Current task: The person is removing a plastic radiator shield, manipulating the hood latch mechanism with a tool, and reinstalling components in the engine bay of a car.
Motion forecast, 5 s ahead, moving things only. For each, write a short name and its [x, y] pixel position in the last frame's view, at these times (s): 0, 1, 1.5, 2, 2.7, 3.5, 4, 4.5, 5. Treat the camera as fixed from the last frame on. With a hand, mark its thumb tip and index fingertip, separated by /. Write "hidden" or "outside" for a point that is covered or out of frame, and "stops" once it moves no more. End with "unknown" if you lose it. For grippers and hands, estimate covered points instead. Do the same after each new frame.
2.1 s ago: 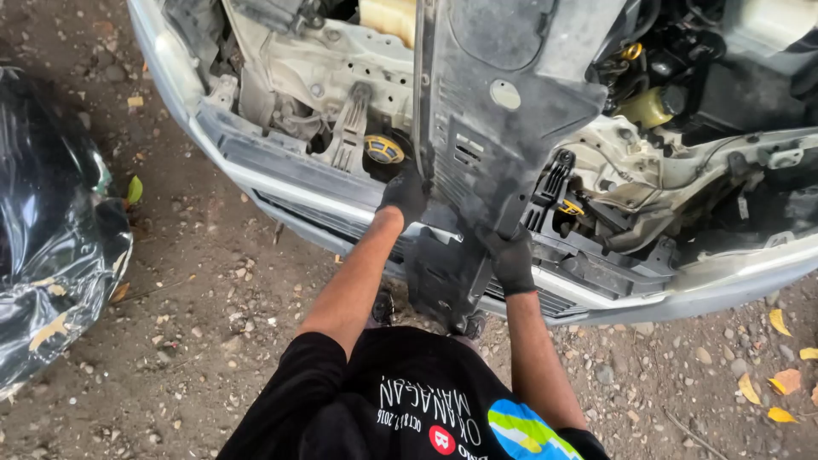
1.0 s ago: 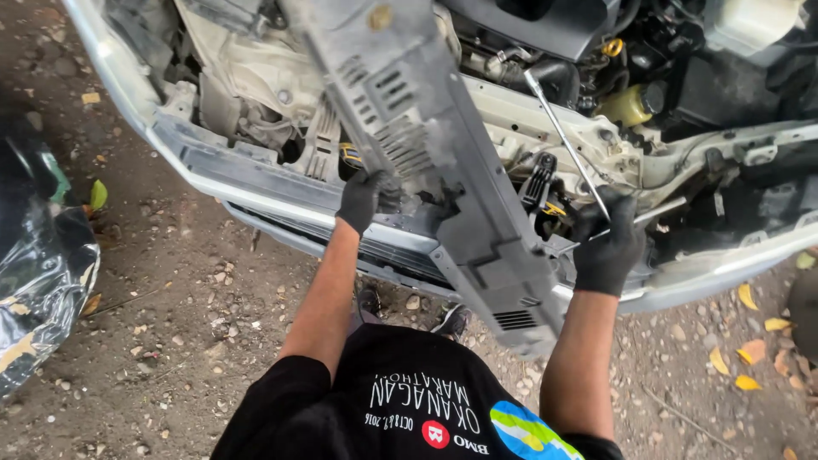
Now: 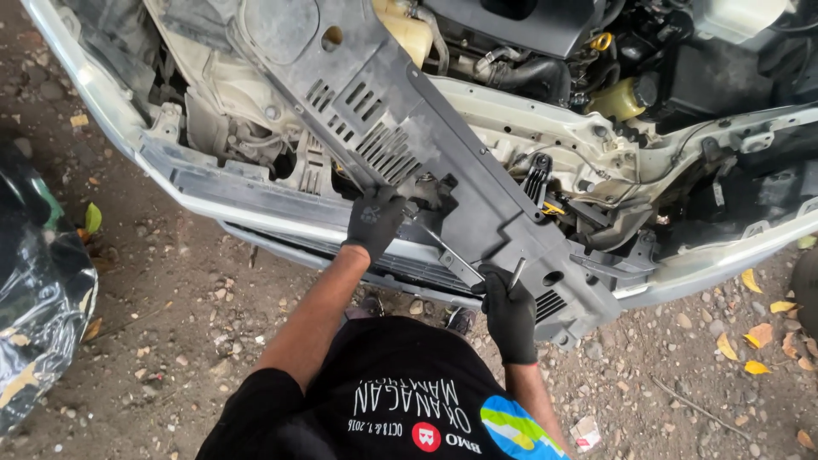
grey plastic radiator shield: [399, 134] [398, 134] [393, 132] [384, 128] [389, 130] [387, 128] [381, 127] [388, 132] [405, 125]
chrome T-handle socket wrench: [454, 253] [589, 95] outside outside outside outside outside outside hidden
small yellow-and-black screwdriver: hidden hidden outside outside outside outside outside [541, 70] [430, 225]
right hand: [491, 275]/[482, 268] [618, 136]/[603, 126] outside outside outside outside outside unknown

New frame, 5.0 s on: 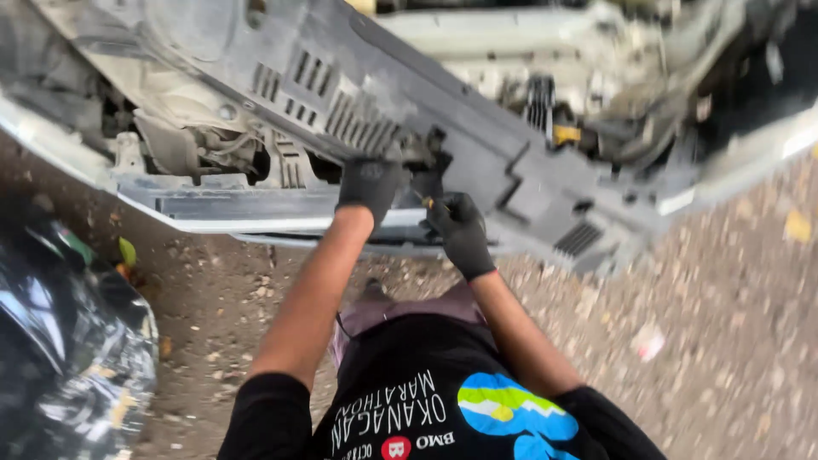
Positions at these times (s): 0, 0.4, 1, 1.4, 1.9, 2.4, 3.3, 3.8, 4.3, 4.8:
grey plastic radiator shield: [377, 96] [403, 109] [396, 111] [395, 115] [395, 110] [389, 114] [388, 116] [392, 112] [383, 109] [388, 113]
small yellow-and-black screwdriver: [427, 202] [424, 212] [414, 198] [417, 206] [413, 199] [410, 207] [406, 202] [411, 200] [413, 179] [396, 195]
left hand: [399, 179]/[392, 179] [400, 191]/[405, 183] [400, 193]/[409, 178] [398, 189]/[407, 184] [394, 186]/[406, 180] [388, 191]/[407, 187] [349, 186]/[343, 177] [332, 173]/[341, 164] [357, 160]/[360, 159] [367, 164]/[365, 163]
right hand: [434, 207]/[436, 204] [421, 219]/[426, 205] [415, 205]/[418, 199] [420, 210]/[416, 201] [421, 201]/[411, 205] [417, 205]/[404, 214] [409, 199]/[410, 204] [403, 205]/[402, 212] [395, 186]/[402, 166] [381, 202]/[403, 167]

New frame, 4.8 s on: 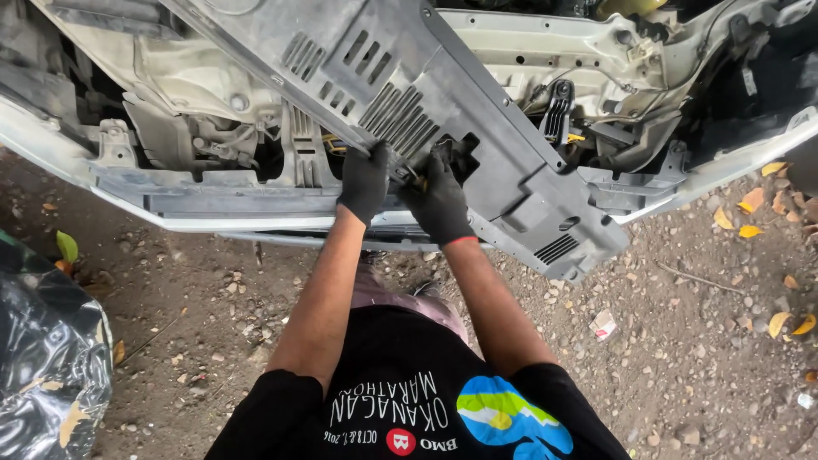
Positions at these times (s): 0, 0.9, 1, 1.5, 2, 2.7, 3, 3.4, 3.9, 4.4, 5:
grey plastic radiator shield: [415, 92] [419, 91] [414, 95] [430, 93] [427, 85] [429, 91] [410, 99] [395, 88] [398, 92] stops
small yellow-and-black screwdriver: [417, 179] [412, 166] [409, 167] [412, 163] [415, 159] [420, 166] [463, 184] [427, 149] [434, 162] [436, 160] [429, 153]
left hand: [385, 144]/[381, 143] [390, 152]/[384, 151] [390, 153]/[384, 153] [408, 144]/[388, 137] [399, 141]/[383, 138] [398, 140]/[382, 134] [375, 142]/[375, 136] [369, 145]/[374, 145] [373, 148]/[377, 145] [377, 144]/[381, 142] [397, 163]/[401, 157]
right hand: [401, 185]/[429, 150] [404, 182]/[431, 150] [403, 180]/[423, 156] [403, 171]/[428, 157] [405, 170]/[425, 161] [406, 171]/[425, 161] [440, 188]/[441, 181] [417, 168]/[412, 159] [425, 170]/[419, 169] [422, 171]/[416, 171] [413, 167]/[412, 160]

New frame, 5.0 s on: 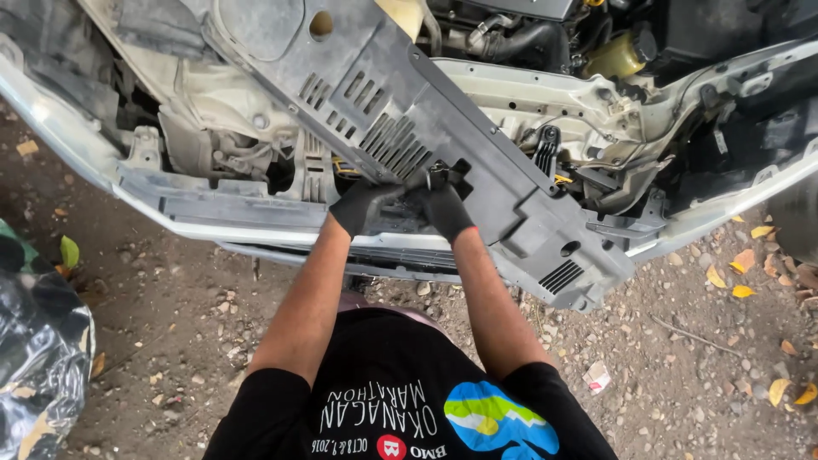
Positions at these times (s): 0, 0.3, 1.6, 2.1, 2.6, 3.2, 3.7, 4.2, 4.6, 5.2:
grey plastic radiator shield: [406, 121] [416, 113] [424, 133] [424, 121] [430, 114] [434, 109] [435, 104] [433, 115] stops
left hand: [398, 189]/[401, 184] [400, 179]/[403, 175] [418, 198]/[412, 188] [417, 193]/[418, 190] [424, 175]/[432, 165] [244, 248]/[254, 247] [205, 341]/[220, 333] [172, 275]/[184, 269] [282, 280]/[294, 280] [442, 318]/[441, 304]

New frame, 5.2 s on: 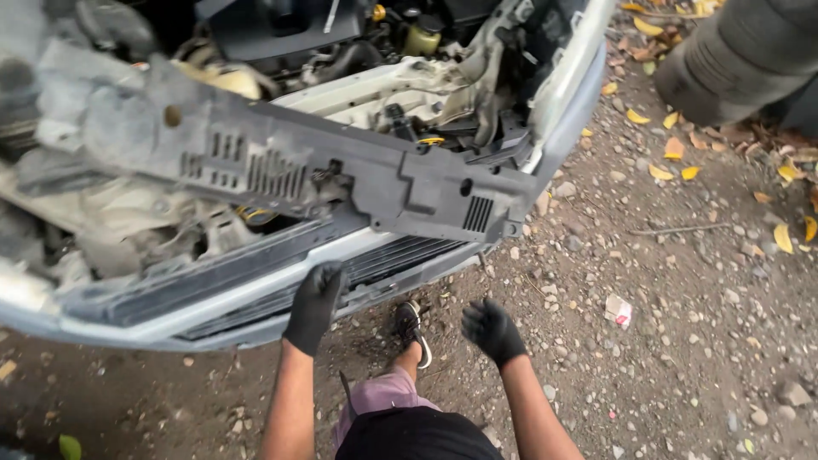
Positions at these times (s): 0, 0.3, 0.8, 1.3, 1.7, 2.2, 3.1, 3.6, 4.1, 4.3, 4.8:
grey plastic radiator shield: [281, 156] [279, 165] [279, 172] [276, 173] [277, 164] [282, 171] [305, 160] stops
chrome T-handle socket wrench: [330, 15] [330, 15] [330, 15] [330, 15] [301, 13] [337, 38] [403, 86] [403, 89] [403, 102] [401, 120] [405, 96]
left hand: [343, 275]/[342, 268] [404, 168]/[394, 145] [416, 148]/[401, 127] [412, 138]/[395, 117] [410, 139]/[395, 116] [411, 148]/[395, 132] [413, 82]/[411, 89] [411, 84]/[409, 94] outside outside/[387, 23] [503, 37]/[492, 27]
right hand: [489, 299]/[473, 304] [501, 237]/[491, 249] [485, 114]/[483, 112] outside [343, 14]/[343, 7] outside outside outside [389, 14]/[400, 7] [387, 42]/[393, 28] outside/[408, 16]

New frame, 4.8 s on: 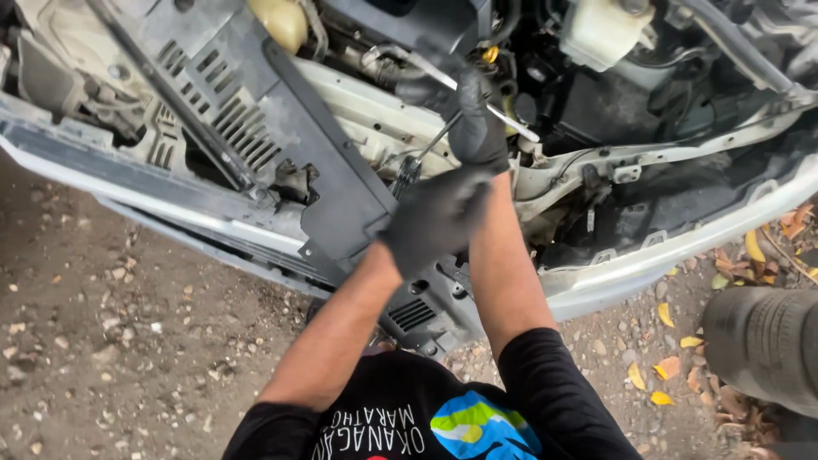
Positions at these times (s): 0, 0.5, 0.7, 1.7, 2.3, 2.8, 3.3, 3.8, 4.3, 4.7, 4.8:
chrome T-handle socket wrench: [442, 132] [458, 100] [446, 97] [455, 129] [460, 109] [450, 110] [439, 135] [444, 113] [458, 122] [453, 130] [462, 134]
left hand: [492, 201]/[494, 179] [441, 144]/[437, 133] [442, 139]/[436, 132] [453, 152]/[450, 146] [456, 144]/[456, 137] [452, 141]/[457, 132] [445, 146]/[451, 131] [451, 147]/[448, 144] [449, 150]/[444, 144] stops
right hand: [468, 77]/[443, 80] [450, 102]/[470, 113] [454, 92]/[453, 80] [454, 69]/[448, 62] [503, 52]/[467, 56] [453, 102]/[438, 87] [444, 131]/[428, 92] [446, 106]/[430, 63] [504, 88]/[490, 61] [440, 108]/[433, 96] [451, 97]/[448, 78]

